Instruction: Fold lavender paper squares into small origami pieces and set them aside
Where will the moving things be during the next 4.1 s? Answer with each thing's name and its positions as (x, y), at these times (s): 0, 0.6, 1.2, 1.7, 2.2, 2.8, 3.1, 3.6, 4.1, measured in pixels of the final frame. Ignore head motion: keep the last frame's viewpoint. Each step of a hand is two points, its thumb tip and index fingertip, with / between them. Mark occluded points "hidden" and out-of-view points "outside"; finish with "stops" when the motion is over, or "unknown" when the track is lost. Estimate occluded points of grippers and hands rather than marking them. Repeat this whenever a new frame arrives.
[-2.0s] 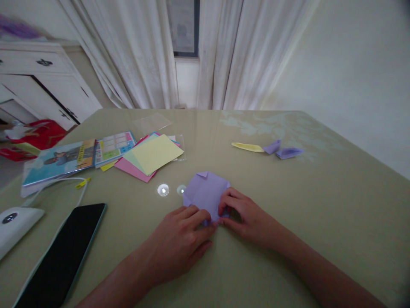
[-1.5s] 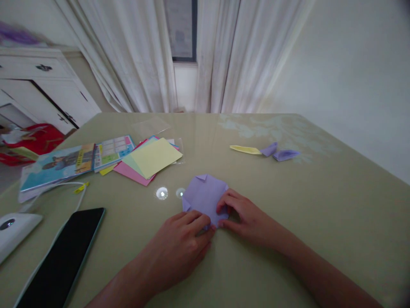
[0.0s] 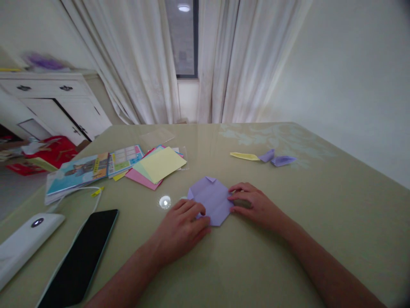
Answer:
lavender origami paper: (210, 201) (212, 203) (213, 204) (206, 193) (206, 200) (216, 226) (218, 232) (220, 225) (223, 247)
left hand: (207, 226)/(209, 221) (208, 226)/(208, 222) (206, 209)/(205, 198) (192, 189)/(192, 188) (188, 193)/(189, 193) (197, 207)/(202, 206) (202, 208)/(202, 208) (204, 206)/(205, 205) (213, 215)/(212, 225)
right hand: (230, 207)/(226, 201) (229, 214)/(229, 202) (231, 202)/(231, 204) (216, 188)/(219, 184) (219, 189)/(219, 189) (210, 213)/(208, 206) (209, 211)/(206, 209) (214, 201)/(211, 205) (210, 206)/(212, 213)

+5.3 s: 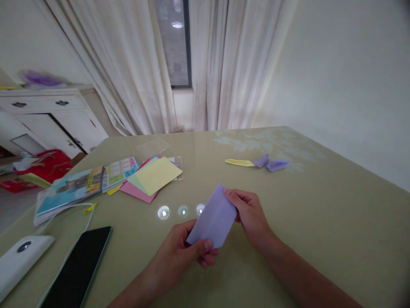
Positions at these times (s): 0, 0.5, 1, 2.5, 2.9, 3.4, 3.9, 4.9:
lavender origami paper: (215, 219) (216, 216) (207, 204) (207, 206) (213, 213) (212, 216) (215, 222) (202, 206)
left hand: (215, 239)/(215, 237) (212, 246)/(203, 201) (198, 220)/(184, 202) (189, 215)/(189, 204) (191, 226)/(190, 208) (200, 236)/(199, 217) (199, 235)/(205, 225) (189, 215)/(184, 197)
right hand: (224, 188)/(224, 203) (226, 186)/(220, 192) (221, 187)/(220, 195) (217, 193)/(216, 189) (220, 198)/(218, 190) (218, 205)/(214, 195) (215, 203)/(216, 212) (224, 184)/(212, 205)

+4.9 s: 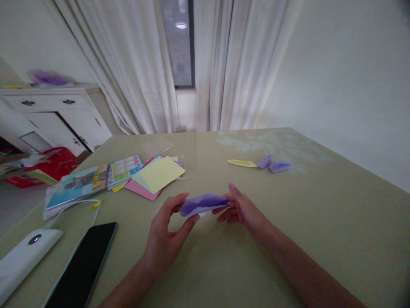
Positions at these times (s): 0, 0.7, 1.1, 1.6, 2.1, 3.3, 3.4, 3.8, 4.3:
lavender origami paper: (204, 204) (204, 205) (205, 207) (207, 206) (219, 240) (215, 250) (209, 236) (194, 216) (207, 238)
left hand: (193, 214)/(188, 196) (187, 201)/(189, 207) (185, 200)/(187, 217) (187, 201)/(190, 214) (201, 216)/(199, 233) (201, 215)/(201, 221) (191, 206)/(191, 210) (174, 196)/(173, 200) (193, 210)/(190, 208)
right hand: (227, 183)/(214, 204) (217, 199)/(224, 212) (219, 198)/(228, 214) (220, 196)/(227, 212) (211, 217)/(207, 210) (208, 217)/(206, 218) (209, 214)/(205, 213) (211, 210)/(211, 219) (205, 221)/(203, 219)

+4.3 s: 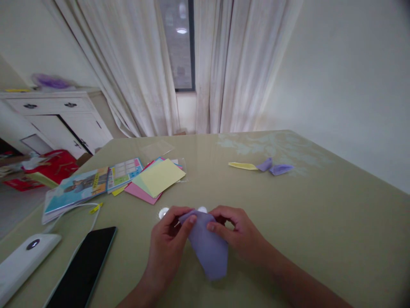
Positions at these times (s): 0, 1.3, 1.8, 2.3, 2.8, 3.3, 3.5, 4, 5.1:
lavender origami paper: (208, 243) (224, 252) (225, 249) (217, 247) (219, 247) (204, 234) (204, 230) (216, 231) (216, 237)
left hand: (194, 214)/(190, 212) (210, 234)/(210, 220) (207, 230)/(206, 217) (198, 217)/(198, 218) (200, 219)/(201, 221) (195, 226)/(198, 224) (191, 243)/(201, 236) (196, 255)/(196, 260) (194, 263)/(197, 260)
right hand: (206, 225)/(204, 223) (206, 221)/(209, 230) (211, 212)/(210, 222) (209, 219)/(206, 222) (211, 218)/(208, 225) (200, 257)/(202, 238) (205, 243)/(207, 239) (205, 270)/(209, 260) (210, 259)/(212, 263)

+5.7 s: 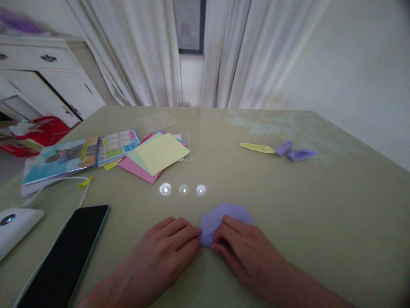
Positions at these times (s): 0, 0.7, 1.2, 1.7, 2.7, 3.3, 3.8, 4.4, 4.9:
lavender origami paper: (222, 222) (223, 223) (223, 222) (223, 222) (224, 223) (208, 227) (206, 228) (208, 219) (210, 220)
left hand: (196, 247)/(200, 249) (199, 253)/(206, 246) (193, 256)/(206, 249) (195, 255)/(206, 249) (196, 262)/(212, 246) (193, 228)/(196, 210) (217, 263)/(222, 254) (221, 248)/(217, 248) (217, 245)/(219, 251)
right hand: (215, 245)/(216, 248) (215, 242)/(217, 248) (217, 251)/(214, 249) (214, 238)/(214, 240) (231, 262)/(219, 249) (226, 257)/(220, 252) (233, 256)/(224, 256) (227, 246)/(226, 246) (233, 259)/(235, 258)

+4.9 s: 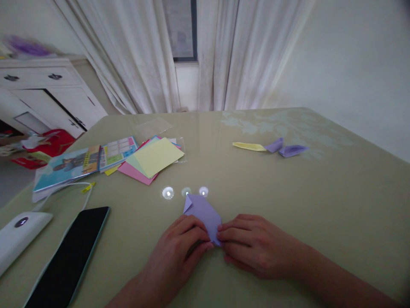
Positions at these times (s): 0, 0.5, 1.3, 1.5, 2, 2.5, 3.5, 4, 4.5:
lavender origami paper: (204, 217) (205, 217) (205, 217) (205, 217) (205, 217) (204, 217) (206, 205) (206, 209) (216, 218)
left hand: (210, 239)/(212, 245) (208, 234)/(207, 239) (207, 234)/(207, 232) (202, 228)/(206, 233) (204, 225)/(203, 229) (190, 211)/(196, 194) (196, 214)/(191, 189) (192, 215)/(189, 202) (206, 212)/(206, 207)
right hand: (225, 252)/(227, 252) (226, 252)/(222, 251) (228, 270)/(216, 250) (230, 267)/(218, 253) (230, 266)/(216, 254) (223, 255)/(215, 246) (223, 196)/(226, 198) (222, 202)/(224, 201) (214, 214)/(209, 201)

